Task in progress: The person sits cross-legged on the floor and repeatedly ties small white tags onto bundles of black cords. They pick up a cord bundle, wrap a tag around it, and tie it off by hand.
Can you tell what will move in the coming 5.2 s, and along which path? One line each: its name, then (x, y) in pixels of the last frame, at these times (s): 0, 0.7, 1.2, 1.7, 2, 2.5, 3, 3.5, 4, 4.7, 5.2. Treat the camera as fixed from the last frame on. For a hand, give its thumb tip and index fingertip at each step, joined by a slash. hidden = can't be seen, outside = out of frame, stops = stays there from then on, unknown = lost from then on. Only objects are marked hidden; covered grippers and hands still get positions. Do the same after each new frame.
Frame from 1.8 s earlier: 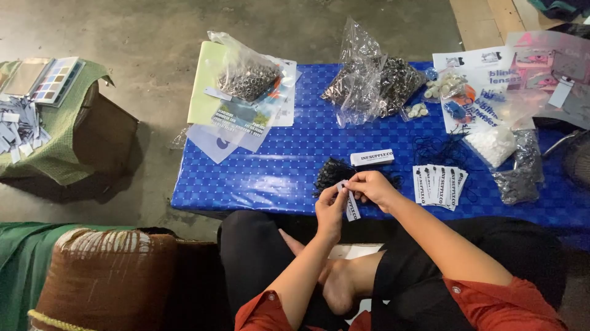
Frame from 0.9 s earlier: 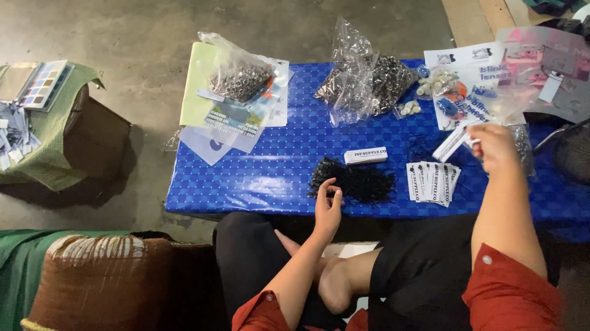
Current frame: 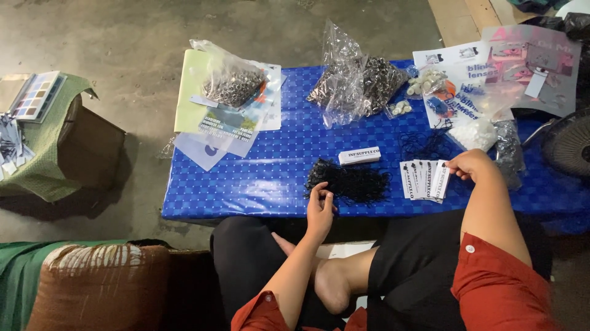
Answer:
white printed tag: (359, 154) (359, 154) (353, 150) (318, 190) (323, 195) (329, 200) stops
thin black cord: hidden hidden hidden hidden hidden hidden (347, 171) (348, 168) (359, 158) (412, 131) (333, 178)
left hand: (329, 194)/(328, 184) (336, 190)/(337, 178) (330, 185)/(327, 172) (313, 188)/(313, 178) (318, 191)/(321, 180) (325, 196)/(329, 184) (322, 195)/(328, 175) (323, 196)/(327, 170) (323, 195)/(325, 170) (321, 189)/(322, 165) (334, 181)/(334, 176)
right hand: (447, 164)/(448, 171) (373, 158)/(368, 146) (368, 157)/(362, 146) (353, 170)/(350, 170) (348, 176)/(345, 173) (350, 175)/(349, 173) (352, 174)/(352, 170) (358, 174)/(355, 167) (371, 159)/(369, 149) (428, 113)/(433, 110) (333, 178)/(329, 173)

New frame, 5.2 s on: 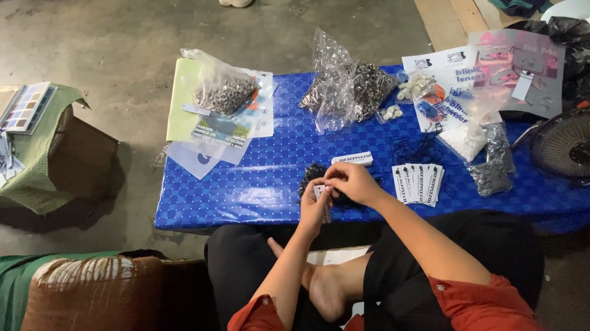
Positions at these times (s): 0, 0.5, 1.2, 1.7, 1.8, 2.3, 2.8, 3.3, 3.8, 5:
thin black cord: (327, 183) (348, 174) (330, 187) (334, 193) (335, 193) (330, 186) (326, 187) (328, 188) (328, 186) (326, 182)
left hand: (329, 186)/(329, 181) (340, 192)/(341, 191) (334, 193)/(332, 191) (339, 199)/(337, 195) (338, 199)/(337, 195) (340, 195)/(333, 189) (331, 192)/(328, 191) (328, 190)/(325, 189) (320, 194)/(323, 187) (326, 189)/(327, 180)
right hand: (327, 183)/(323, 179) (369, 140)/(372, 137) (332, 193)/(328, 185) (335, 196)/(339, 197) (335, 197)/(340, 198) (331, 188)/(331, 180) (326, 190)/(325, 184) (330, 190)/(329, 189) (333, 184)/(333, 187) (331, 183)/(332, 187)

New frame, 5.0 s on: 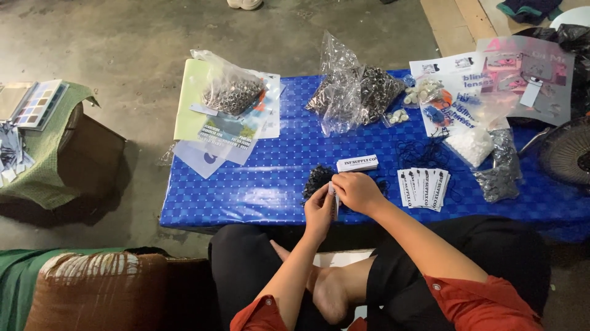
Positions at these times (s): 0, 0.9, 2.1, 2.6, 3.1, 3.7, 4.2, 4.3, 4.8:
white printed tag: (333, 198) (329, 197) (333, 209) (342, 215) (346, 215) (349, 201) (348, 204) (349, 204) (354, 194)
thin black cord: (331, 184) (333, 187) (354, 172) (361, 175) (362, 170) (332, 188) (333, 193) (333, 192) (335, 185)
left hand: (331, 190)/(331, 182) (336, 195)/(332, 186) (337, 194)/(343, 189) (352, 206)/(353, 194) (344, 197)/(348, 192) (334, 189)/(331, 184) (339, 192)/(326, 197) (339, 193)/(324, 200) (330, 188)/(323, 189)
right hand: (336, 185)/(337, 189) (334, 190)/(331, 186) (374, 144)/(376, 142) (384, 139)/(386, 138) (378, 150)/(379, 138) (334, 199)/(336, 195) (331, 200)/(332, 197) (331, 197)/(333, 197) (340, 184)/(339, 185)

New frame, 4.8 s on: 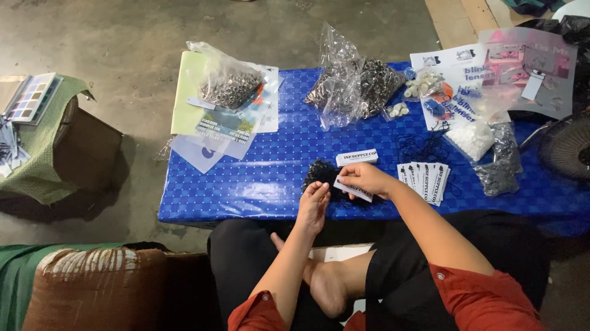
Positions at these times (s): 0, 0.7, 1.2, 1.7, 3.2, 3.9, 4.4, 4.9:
white printed tag: (353, 189) (440, 128) (433, 171) (434, 178) stops
white printed tag: (356, 157) (356, 157) (356, 157) (356, 157) (300, 176) (298, 178) (313, 180) (311, 181)
left hand: (328, 183)/(322, 185) (329, 185)/(329, 183) (327, 186)/(329, 184) (328, 188)/(330, 186) (296, 178)/(295, 172) (302, 181)/(310, 178) (325, 185)/(325, 182) (318, 183)/(318, 181)
right hand: (339, 180)/(338, 181) (447, 113)/(448, 113) (436, 157)/(440, 155) (439, 166)/(442, 165) (323, 182)/(319, 171) (333, 177)/(334, 175) (326, 181)/(325, 179) (326, 186)/(323, 187)

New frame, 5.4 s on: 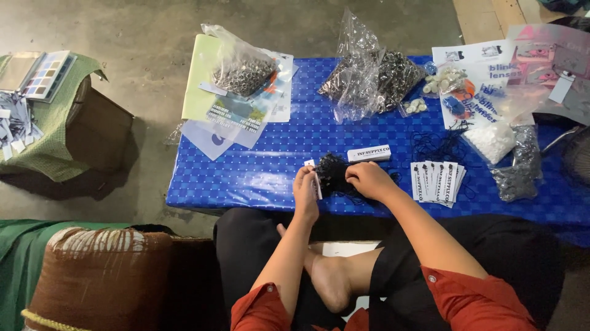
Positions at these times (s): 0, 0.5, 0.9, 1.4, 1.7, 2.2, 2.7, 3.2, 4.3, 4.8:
white printed tag: (313, 178) (304, 174) (330, 175) (340, 183) (345, 181) (359, 174) (367, 177) (369, 187) (374, 183) (356, 187)
thin black cord: (332, 172) (340, 163) (340, 174) (369, 168) (382, 166) (365, 173) (375, 170) (380, 162) (380, 174) (374, 169)
left hand: (313, 174)/(313, 173) (305, 169)/(305, 167) (341, 177)/(341, 177) (351, 185)/(350, 185) (355, 184)/(353, 185) (365, 182)/(364, 180) (371, 179)/(376, 172) (373, 186)/(364, 168) (377, 191)/(379, 173) (358, 190)/(360, 173)
right hand: (346, 180)/(348, 182) (367, 178)/(363, 174) (344, 176)/(343, 174) (409, 153)/(410, 152) (416, 156)/(417, 155) (363, 180)/(363, 176) (379, 171)/(378, 171) (387, 161)/(384, 157) (377, 176)/(376, 178) (384, 164)/(384, 162)

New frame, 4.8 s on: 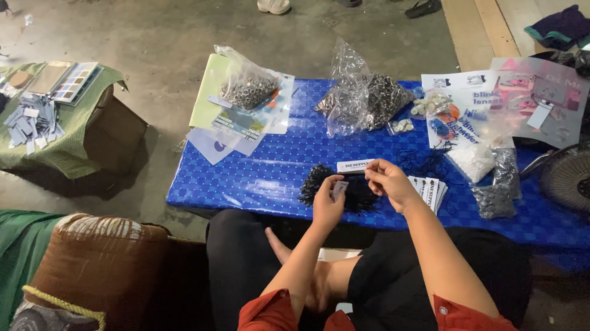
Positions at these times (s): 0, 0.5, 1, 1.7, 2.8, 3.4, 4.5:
white printed tag: (338, 191) (334, 191) (340, 201) (386, 215) (397, 195) stops
thin black cord: (356, 176) (362, 170) (369, 172) (403, 171) (405, 160) stops
left hand: (340, 194)/(343, 179) (332, 194)/(340, 182) (344, 192)/(349, 187) (386, 208)/(386, 198) (392, 198)/(393, 183) (386, 192)/(389, 180) (348, 172)/(347, 160)
right hand: (365, 172)/(366, 170) (391, 157)/(391, 157) (407, 150)/(407, 150) (430, 141)/(430, 140) (420, 141)/(419, 142) (403, 158)/(404, 149) (436, 152)/(431, 144)

